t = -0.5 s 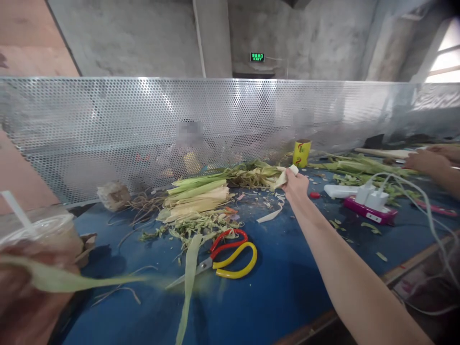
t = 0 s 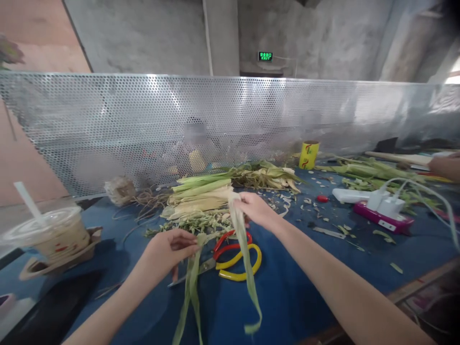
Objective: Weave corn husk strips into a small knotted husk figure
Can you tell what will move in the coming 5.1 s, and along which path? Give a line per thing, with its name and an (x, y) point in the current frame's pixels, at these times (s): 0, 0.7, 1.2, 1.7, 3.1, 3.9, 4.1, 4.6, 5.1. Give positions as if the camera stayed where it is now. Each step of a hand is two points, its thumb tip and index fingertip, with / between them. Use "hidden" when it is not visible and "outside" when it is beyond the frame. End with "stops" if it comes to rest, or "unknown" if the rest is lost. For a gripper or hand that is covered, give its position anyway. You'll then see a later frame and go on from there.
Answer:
narrow green corn husk strip: (195, 286) (193, 297) (191, 303) (192, 311) (189, 308) (187, 301) stops
wide pale green corn husk strip: (247, 261) (229, 288) (235, 293) (226, 300) (243, 285) (226, 288) (215, 289) (239, 283) (236, 283)
left hand: (203, 246)/(197, 242) (211, 232)/(213, 234) (205, 241)/(210, 248) (206, 241)/(212, 248) (199, 238)/(203, 239) (206, 237)/(195, 231) (207, 236)/(189, 226) (208, 242)/(188, 218) (203, 240)/(203, 243)
right hand: (233, 200)/(232, 205) (216, 231)/(225, 244) (217, 241)/(223, 249) (218, 241)/(228, 247) (213, 224)/(223, 237) (211, 233)/(217, 242) (212, 233)/(218, 246) (214, 226)/(223, 236) (212, 226)/(225, 240)

